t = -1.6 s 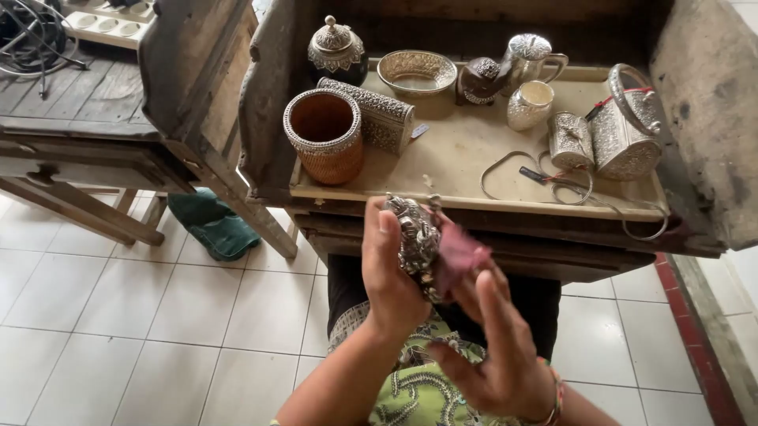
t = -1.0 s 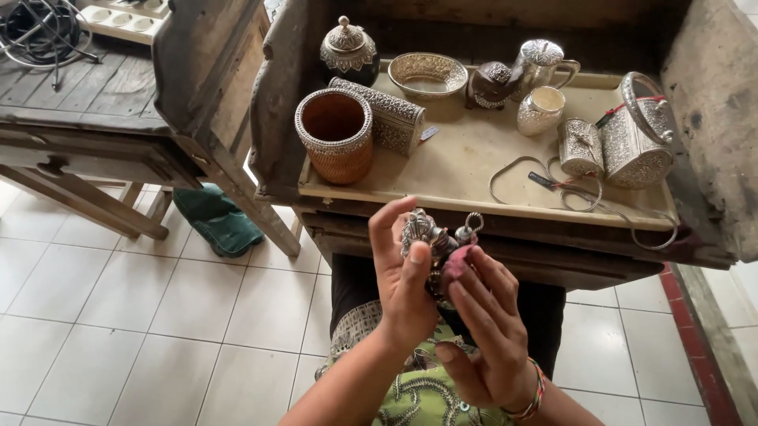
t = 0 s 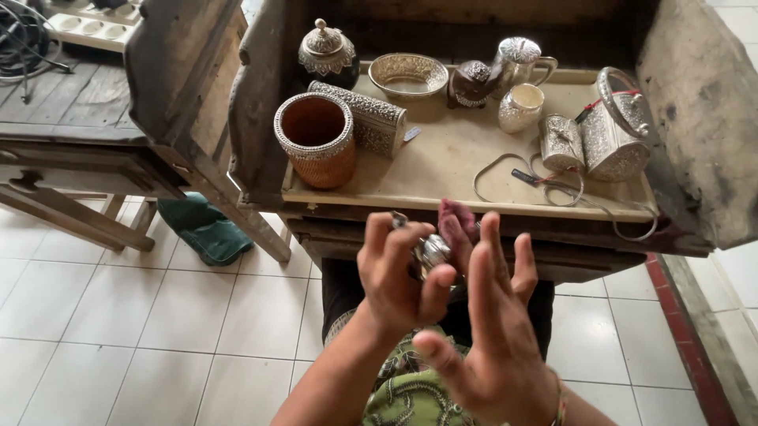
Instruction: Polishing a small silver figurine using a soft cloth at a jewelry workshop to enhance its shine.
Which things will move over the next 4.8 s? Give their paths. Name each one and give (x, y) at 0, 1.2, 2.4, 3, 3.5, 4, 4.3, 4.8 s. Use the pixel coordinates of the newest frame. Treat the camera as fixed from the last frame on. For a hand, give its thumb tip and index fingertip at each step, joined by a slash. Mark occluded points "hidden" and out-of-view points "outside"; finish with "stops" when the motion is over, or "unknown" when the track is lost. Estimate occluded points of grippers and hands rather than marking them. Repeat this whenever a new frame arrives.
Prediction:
small silver figurine: (431, 254) (445, 262) (453, 266) (451, 262) (437, 260) (444, 268) (451, 275) (416, 254)
maroon polishing cloth: (456, 227) (483, 269) (487, 271) (482, 273) (479, 274) (493, 285) (480, 313) (436, 315)
left hand: (446, 273)/(430, 232) (466, 282)/(427, 206) (467, 287)/(462, 227) (463, 279)/(455, 234) (452, 283)/(419, 230) (454, 290)/(411, 222) (419, 256)/(416, 212) (375, 225)/(391, 207)
right hand: (426, 344)/(481, 254) (472, 278)/(476, 257) (471, 287)/(488, 257) (465, 280)/(467, 236) (451, 288)/(472, 249) (517, 269)/(511, 263) (558, 221)/(528, 200) (434, 332)/(415, 300)

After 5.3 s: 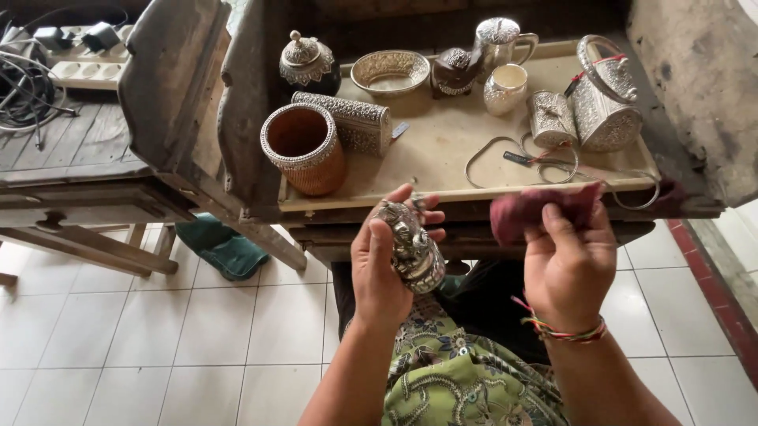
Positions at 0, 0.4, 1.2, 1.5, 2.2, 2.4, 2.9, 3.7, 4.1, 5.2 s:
small silver figurine: (411, 246) (418, 248) (405, 247) (430, 271) (429, 279) (401, 248) (420, 259) (436, 272) (438, 272) (420, 265)
maroon polishing cloth: (539, 211) (453, 234) (444, 241) (459, 228) (455, 231) (441, 235) (457, 244) (455, 209) (456, 210) (436, 224)
left hand: (379, 227)/(410, 191) (386, 225)/(416, 191) (375, 205)/(435, 205) (412, 223)/(427, 237) (414, 228)/(441, 230) (370, 201)/(423, 204) (401, 215)/(428, 213) (419, 218)/(454, 199) (417, 223)/(436, 231) (396, 226)/(430, 226)
right hand: (549, 211)/(569, 198) (423, 289)/(425, 217) (413, 309)/(420, 242) (407, 329)/(433, 225) (394, 340)/(423, 222) (401, 324)/(418, 248) (410, 328)/(439, 240) (409, 322)/(428, 213) (405, 325)/(426, 213) (398, 337)/(420, 230)

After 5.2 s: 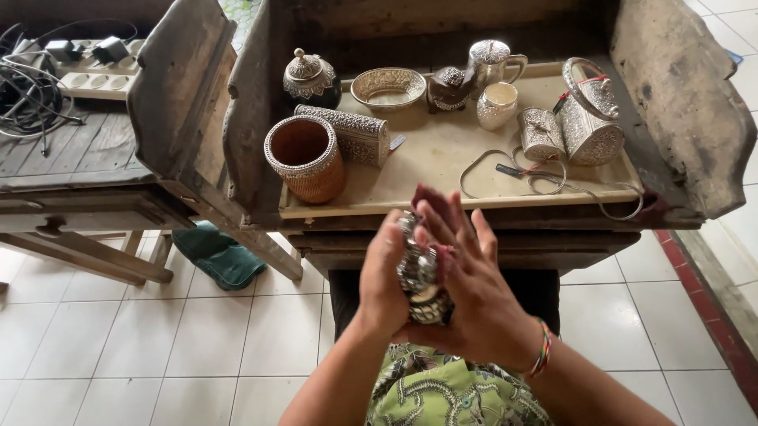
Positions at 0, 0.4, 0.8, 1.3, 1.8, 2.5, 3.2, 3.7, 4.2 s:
small silver figurine: (418, 267) (415, 264) (423, 260) (387, 227) (419, 240) (417, 240) (395, 236) (400, 236) (433, 249)
maroon polishing cloth: (435, 225) (430, 214) (430, 196) (422, 220) (426, 192) (430, 203) (421, 229) (435, 254) (435, 251)
left hand: (396, 229)/(428, 231) (391, 221)/(427, 200) (401, 214)/(432, 208) (355, 185)/(406, 186) (387, 202)/(440, 179) (388, 200)/(427, 182) (362, 201)/(429, 196) (371, 202)/(409, 207) (388, 228)/(422, 216)
right hand: (396, 337)/(419, 233) (391, 332)/(410, 223) (393, 322)/(408, 205) (402, 316)/(405, 229) (411, 301)/(408, 203) (407, 303)/(417, 203) (408, 306)/(408, 227) (432, 274)/(424, 259) (430, 255)/(438, 245)

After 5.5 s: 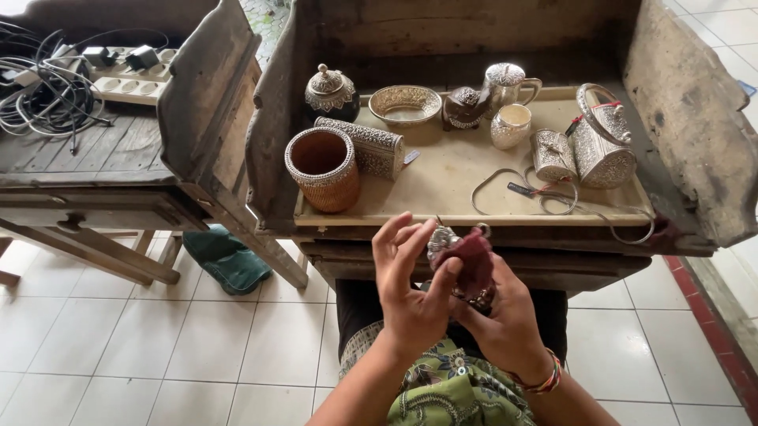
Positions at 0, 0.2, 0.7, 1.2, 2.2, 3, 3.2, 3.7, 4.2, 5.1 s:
small silver figurine: (456, 260) (460, 268) (481, 256) (474, 263) (466, 282) (477, 191) (467, 178) (464, 155) (465, 147) (472, 146)
maroon polishing cloth: (470, 263) (460, 264) (425, 277) (489, 298) (467, 305) (478, 215) (477, 192) (463, 169) (474, 149) (463, 146)
left hand: (451, 261)/(432, 225) (437, 255)/(442, 250) (410, 273)/(404, 275) (465, 291)/(480, 292) (460, 286)/(466, 244) (474, 193)/(475, 150) (472, 162)/(465, 145) (456, 143)/(464, 139) (479, 126)/(475, 130) (453, 120)/(470, 129)
right hand: (445, 297)/(454, 255) (445, 297)/(462, 250) (480, 288)/(482, 253) (471, 295)/(488, 280) (446, 316)/(479, 281) (462, 232)/(489, 178) (455, 225)/(478, 181) (445, 199)/(451, 161) (447, 187)/(451, 175) (456, 183)/(449, 147)

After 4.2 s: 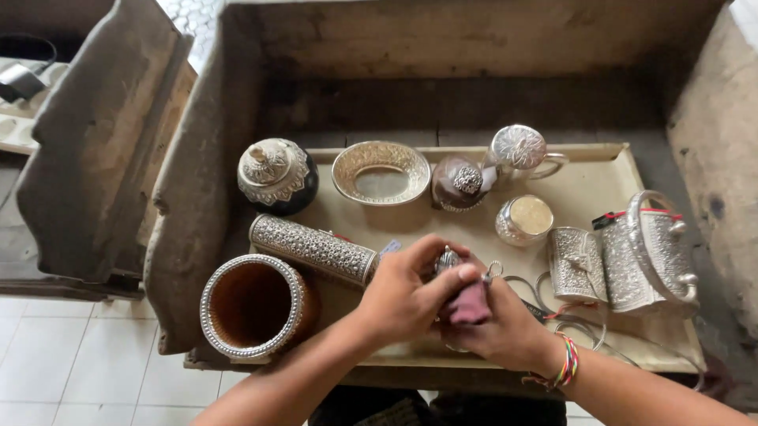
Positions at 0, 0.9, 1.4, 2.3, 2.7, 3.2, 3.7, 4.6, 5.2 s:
small silver figurine: (456, 282) (465, 279) (466, 294) (473, 279) (471, 311) (474, 315) (473, 318) (473, 309) (473, 319)
maroon polishing cloth: (468, 302) (453, 292) (450, 278) (460, 281) (454, 279) (459, 288) (462, 300) (470, 326) (476, 332)
left hand: (476, 271)/(470, 262) (440, 256)/(463, 249) (459, 269)/(464, 249) (457, 273)/(471, 225) (452, 268)/(475, 258) (456, 271)/(473, 270) (467, 280)/(466, 286) (467, 315)/(473, 299) (462, 317)/(488, 309)
right hand: (431, 331)/(435, 313) (442, 327)/(435, 262) (437, 322)/(431, 269) (446, 321)/(448, 262) (437, 330)/(443, 265) (447, 338)/(447, 271) (448, 342)/(430, 280) (464, 363)/(432, 316) (490, 338)/(460, 337)

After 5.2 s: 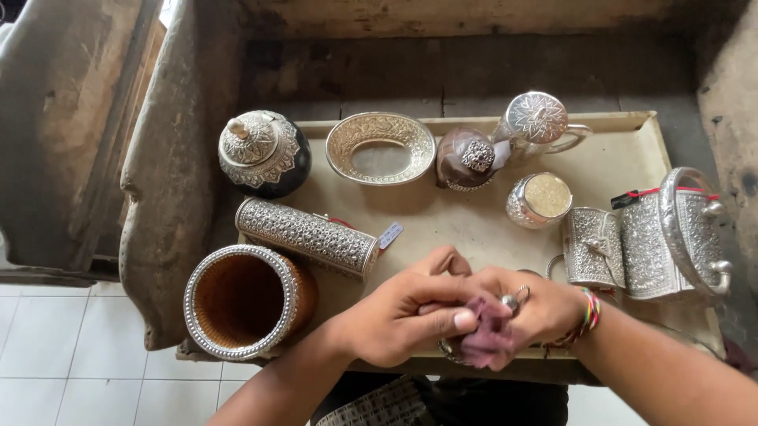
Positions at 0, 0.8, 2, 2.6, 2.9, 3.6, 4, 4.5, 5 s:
small silver figurine: (483, 317) (490, 307) (496, 304) (492, 306) (499, 303) (492, 307) (491, 310) (492, 313) (494, 325)
maroon polishing cloth: (487, 333) (494, 336) (492, 346) (483, 342) (495, 338) (487, 348) (490, 347) (483, 325) (483, 314)
left hand: (471, 317)/(500, 306) (484, 321)/(504, 295) (485, 321)/(497, 296) (479, 322)/(498, 292) (492, 312)/(499, 297) (488, 320)/(502, 295) (485, 320)/(504, 289) (469, 292)/(497, 272) (477, 287)/(488, 269)
right hand: (503, 342)/(468, 335) (489, 349)/(444, 340) (479, 352)/(431, 325) (480, 352)/(439, 333) (469, 356)/(462, 342) (484, 354)/(443, 328) (492, 352)/(440, 319) (478, 322)/(467, 309) (500, 279)/(459, 316)

